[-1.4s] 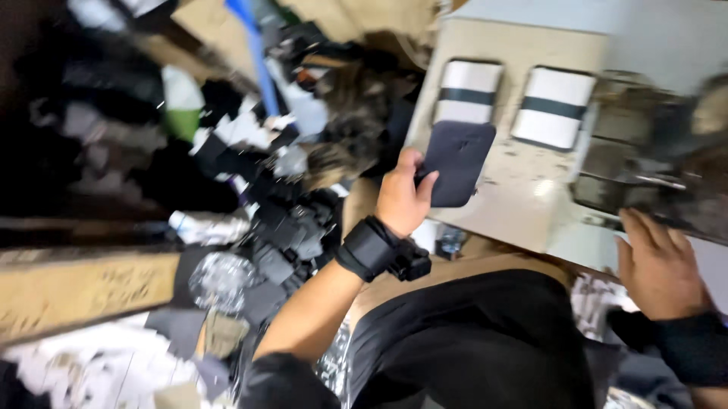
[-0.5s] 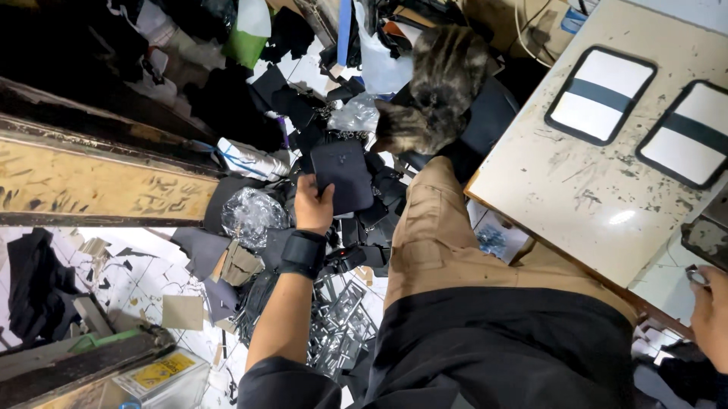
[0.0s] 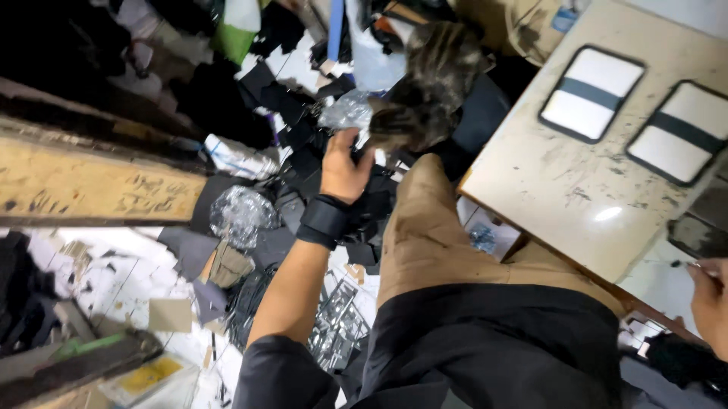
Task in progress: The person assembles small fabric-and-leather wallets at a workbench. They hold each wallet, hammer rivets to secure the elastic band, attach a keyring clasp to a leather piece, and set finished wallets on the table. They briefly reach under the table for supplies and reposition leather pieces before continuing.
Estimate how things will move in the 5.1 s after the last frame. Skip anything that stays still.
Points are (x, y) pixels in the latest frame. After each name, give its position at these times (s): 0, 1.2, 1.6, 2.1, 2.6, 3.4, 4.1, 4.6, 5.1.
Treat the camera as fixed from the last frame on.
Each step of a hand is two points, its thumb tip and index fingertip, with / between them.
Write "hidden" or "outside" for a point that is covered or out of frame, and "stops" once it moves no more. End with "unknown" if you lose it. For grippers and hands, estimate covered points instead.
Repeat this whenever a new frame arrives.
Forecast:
black wallet with white lining and elastic band: (590, 94) (611, 125) (645, 230) (633, 287) (611, 316) (611, 320) (609, 321) (604, 321) (601, 323)
metal keyring clasp with leather tab: hidden (708, 284) (688, 280) (700, 290) (679, 296) (672, 298) (669, 298) (670, 301) (656, 297)
left hand: (374, 152)/(359, 131) (587, 149)/(576, 129) (625, 216)/(630, 208) (633, 255)/(642, 245) (637, 284)/(644, 277) (638, 291)/(643, 285) (636, 292)/(642, 286) (632, 300)/(634, 290) (625, 297)/(627, 289)
right hand: (690, 272)/(693, 270) (702, 291)/(707, 276) (687, 283)/(693, 269) (686, 292)/(686, 274) (665, 299)/(661, 286) (658, 301)/(658, 289) (657, 304)/(655, 290) (654, 305)/(652, 289) (645, 304)/(648, 284)

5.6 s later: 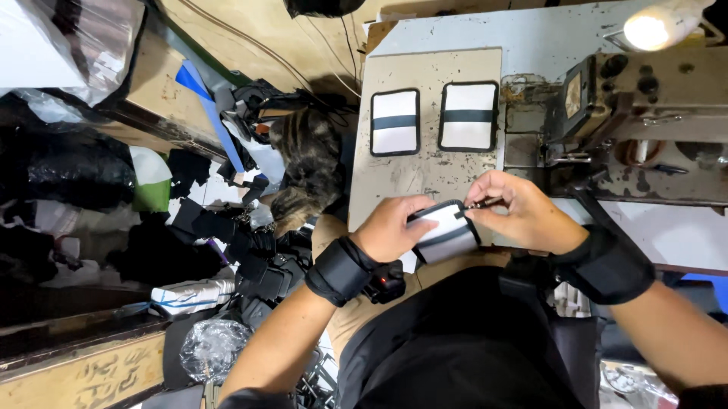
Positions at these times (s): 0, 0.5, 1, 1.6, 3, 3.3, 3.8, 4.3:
black wallet with white lining and elastic band: (444, 232) (414, 191) (411, 196) (408, 194) (411, 195) (412, 196) (412, 197) (420, 201)
metal keyring clasp with leather tab: (477, 207) (456, 211) (452, 215) (462, 214) stops
black-handled metal hammer: (598, 212) (598, 212) (598, 212) (571, 202) (438, 217) (440, 218) (440, 204) (544, 207)
left hand: (437, 223)/(440, 210) (425, 231)/(432, 213) (425, 243)/(436, 223) (418, 241)/(434, 220) (414, 245)/(423, 235) (416, 247)/(423, 235) (415, 246)/(423, 235) (415, 216)/(392, 194)
right hand: (469, 218)/(468, 197) (476, 209)/(471, 197) (464, 228)/(459, 214) (558, 219)/(578, 192) (458, 232)/(448, 211) (458, 233)/(448, 214) (454, 215)/(449, 199) (551, 225)/(550, 200)

